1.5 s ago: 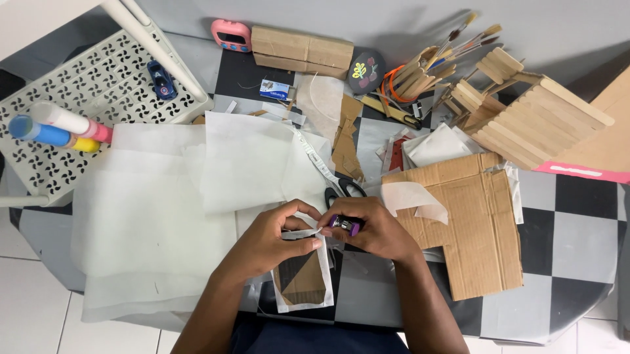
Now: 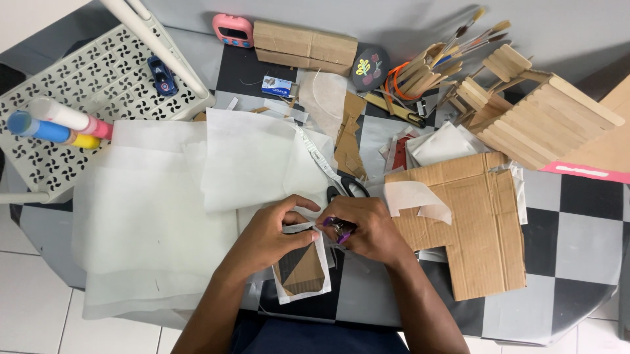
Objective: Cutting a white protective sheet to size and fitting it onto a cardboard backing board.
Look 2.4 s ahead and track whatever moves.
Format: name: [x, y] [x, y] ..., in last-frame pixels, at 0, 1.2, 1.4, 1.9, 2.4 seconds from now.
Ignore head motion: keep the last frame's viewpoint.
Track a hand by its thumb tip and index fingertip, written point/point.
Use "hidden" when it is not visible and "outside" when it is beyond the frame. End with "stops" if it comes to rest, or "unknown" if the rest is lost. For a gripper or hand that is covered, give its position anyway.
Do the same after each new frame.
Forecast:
small cardboard piece wrapped in white sheet: [301, 263] [315, 244] [315, 239] [314, 237] [318, 252]
small purple stapler: [340, 228] [359, 215] [359, 212] [364, 218] [371, 235]
left hand: [314, 236]/[319, 208] [322, 220]/[325, 194] [323, 219]/[325, 199] [331, 226]/[330, 205] [329, 224]/[332, 223]
right hand: [317, 224]/[324, 231] [324, 212]/[327, 212] [325, 214]/[329, 210] [332, 219]/[333, 213] [335, 226]/[339, 220]

